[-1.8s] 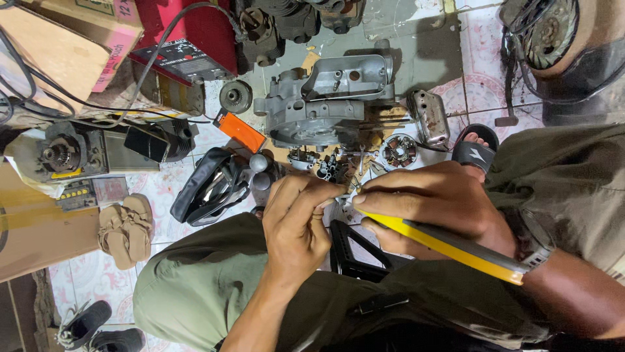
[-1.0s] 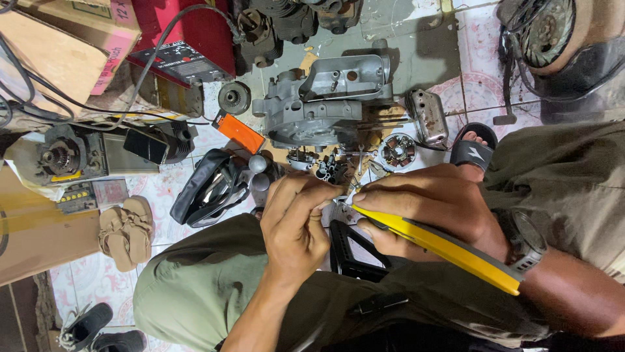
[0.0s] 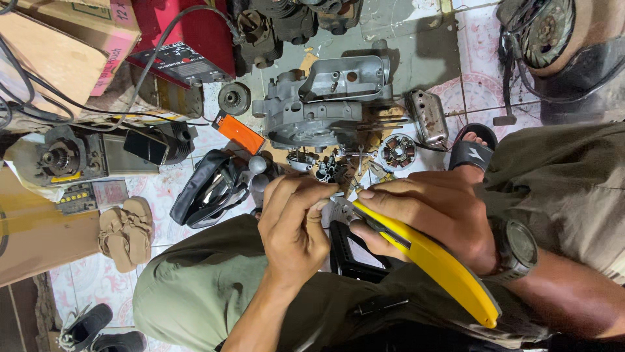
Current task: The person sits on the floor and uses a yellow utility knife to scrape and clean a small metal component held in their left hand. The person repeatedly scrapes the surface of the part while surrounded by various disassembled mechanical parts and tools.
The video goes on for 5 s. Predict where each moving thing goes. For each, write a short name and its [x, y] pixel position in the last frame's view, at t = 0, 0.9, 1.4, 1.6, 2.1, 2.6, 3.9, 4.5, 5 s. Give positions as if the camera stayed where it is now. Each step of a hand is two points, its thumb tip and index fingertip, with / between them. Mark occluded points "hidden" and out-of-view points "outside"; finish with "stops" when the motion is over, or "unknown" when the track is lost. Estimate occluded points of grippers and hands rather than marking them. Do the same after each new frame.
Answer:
yellow utility knife: [435, 258] [441, 258] [438, 255] [440, 257] [438, 258] [453, 251] [457, 232] [451, 246] [449, 255]
small grey metal component: [336, 197] [329, 196] [335, 198] [336, 197] [336, 198] [335, 199] [335, 203] [340, 208] [339, 209]
left hand: [315, 200]/[332, 190] [305, 198]/[324, 188] [313, 202]/[331, 191] [312, 203]/[332, 191] [314, 205]/[331, 193] [317, 207]/[330, 194] [339, 205]/[333, 194] [346, 209]/[332, 212] [346, 211]/[332, 213]
right hand: [355, 228]/[362, 194] [360, 231]/[365, 201] [358, 227]/[360, 197] [357, 227]/[360, 197] [357, 228]/[360, 199] [369, 235]/[368, 200] [370, 217]/[367, 187] [365, 216]/[373, 191] [364, 226]/[367, 200]

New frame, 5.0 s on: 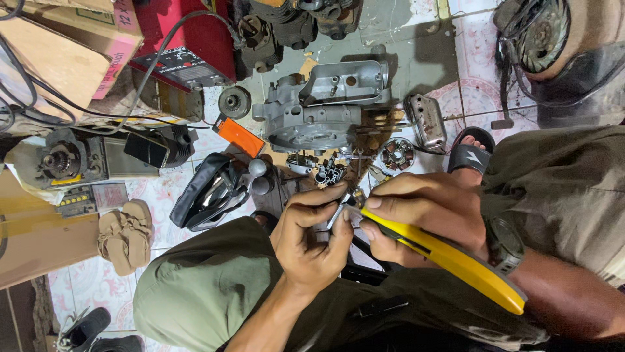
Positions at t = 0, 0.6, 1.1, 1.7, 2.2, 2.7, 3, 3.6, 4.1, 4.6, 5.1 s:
yellow utility knife: [447, 255] [449, 260] [449, 264] [442, 268] [442, 270] [441, 271] [440, 273] [444, 270] [442, 274] stops
right hand: [364, 227]/[367, 201] [365, 227]/[373, 203] [365, 229]/[373, 206] [363, 238]/[362, 209] [363, 238]/[363, 210] [362, 242]/[361, 216] [362, 247]/[360, 218] [362, 243]/[362, 218] [362, 250]/[359, 221] stops

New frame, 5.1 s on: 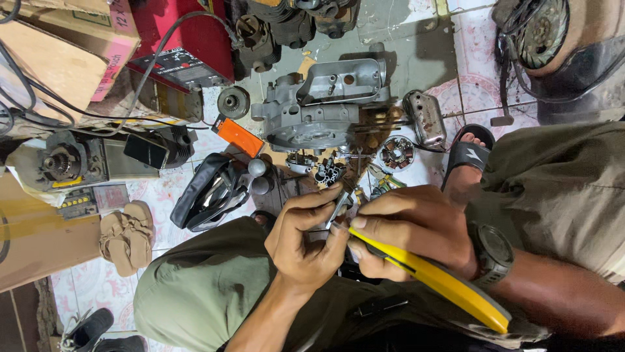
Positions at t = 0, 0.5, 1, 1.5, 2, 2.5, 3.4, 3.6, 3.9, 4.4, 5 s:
yellow utility knife: [435, 276] [436, 270] [440, 268] [445, 264] [447, 259] [469, 231] [457, 222] [460, 219] [457, 219] [461, 215] [458, 234]
small grey metal component: [338, 208] [336, 210] [336, 210] [336, 212] [335, 210] [333, 205] [329, 180] [329, 181] [335, 187] [336, 195] [338, 195]
left hand: [341, 215]/[328, 215] [339, 215]/[328, 217] [340, 217]/[328, 217] [343, 215]/[329, 216] [342, 213]/[328, 212] [341, 209]/[328, 204] [324, 214]/[324, 154] [325, 203]/[326, 154] [324, 209]/[337, 162] [314, 212]/[329, 191] [315, 210]/[327, 194]
right hand: [354, 250]/[352, 222] [360, 244]/[358, 218] [359, 241]/[360, 210] [360, 234]/[363, 204] [361, 230]/[366, 201] [380, 217]/[391, 188] [372, 208]/[378, 184] [376, 205]/[382, 181] [372, 205]/[378, 182] [376, 203]/[382, 178] [373, 216]/[382, 185]

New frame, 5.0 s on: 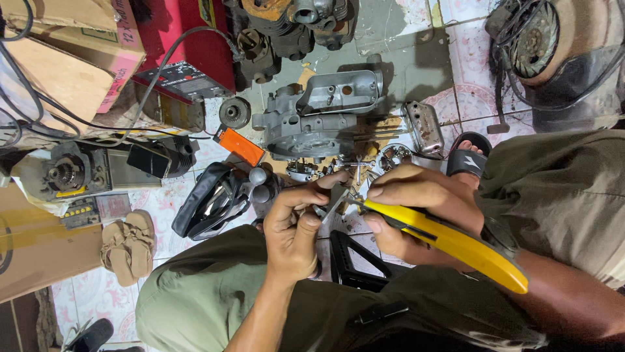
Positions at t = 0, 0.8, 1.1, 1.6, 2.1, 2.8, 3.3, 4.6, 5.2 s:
yellow utility knife: [450, 240] [440, 251] [440, 248] [437, 252] [435, 254] [438, 246] [436, 247] [438, 250] [437, 253]

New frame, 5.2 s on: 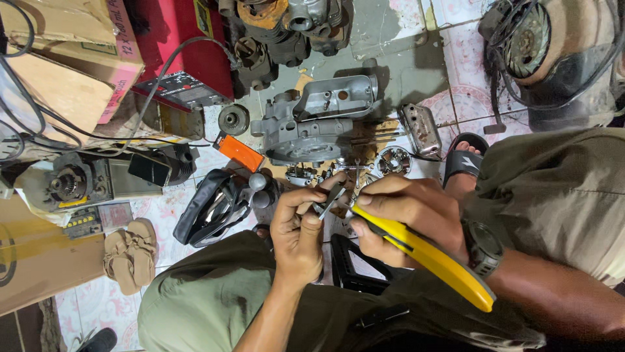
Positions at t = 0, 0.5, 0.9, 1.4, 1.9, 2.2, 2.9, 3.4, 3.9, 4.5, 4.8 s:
yellow utility knife: [429, 254] [427, 254] [430, 252] [427, 253] [432, 249] [442, 250] [440, 251] [437, 252] stops
left hand: [315, 214]/[322, 200] [314, 216]/[322, 202] [313, 215]/[320, 202] [314, 214]/[323, 202] [311, 218]/[318, 201] [300, 221]/[309, 203] [308, 222]/[316, 207] [311, 222]/[321, 206] stops
right hand: [354, 227]/[360, 200] [353, 227]/[360, 199] [357, 228]/[362, 196] [351, 226]/[358, 199] [356, 222]/[364, 194] [367, 222]/[375, 197] [364, 224]/[371, 202] [362, 223]/[370, 198] [363, 221]/[368, 196] [362, 220]/[367, 195] [361, 226]/[368, 200]

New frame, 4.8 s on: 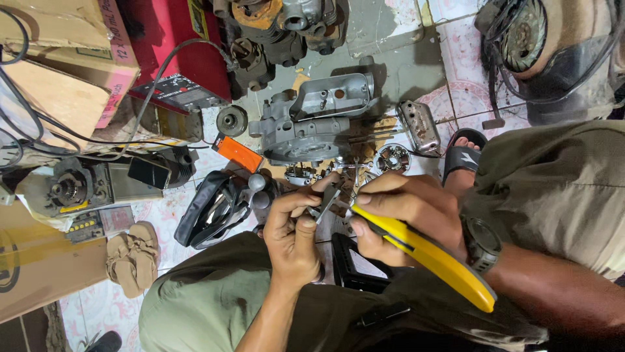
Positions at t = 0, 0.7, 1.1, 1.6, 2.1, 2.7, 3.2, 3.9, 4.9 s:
yellow utility knife: [430, 253] [428, 257] [430, 254] [424, 258] [425, 257] [427, 252] [422, 261] [421, 262] [416, 269]
right hand: [354, 226]/[361, 199] [352, 228]/[357, 203] [354, 225]/[362, 199] [352, 230]/[356, 205] [351, 227]/[358, 203] [353, 221]/[361, 196] [348, 236]/[357, 209] [348, 237]/[353, 208] [344, 242]/[351, 218]

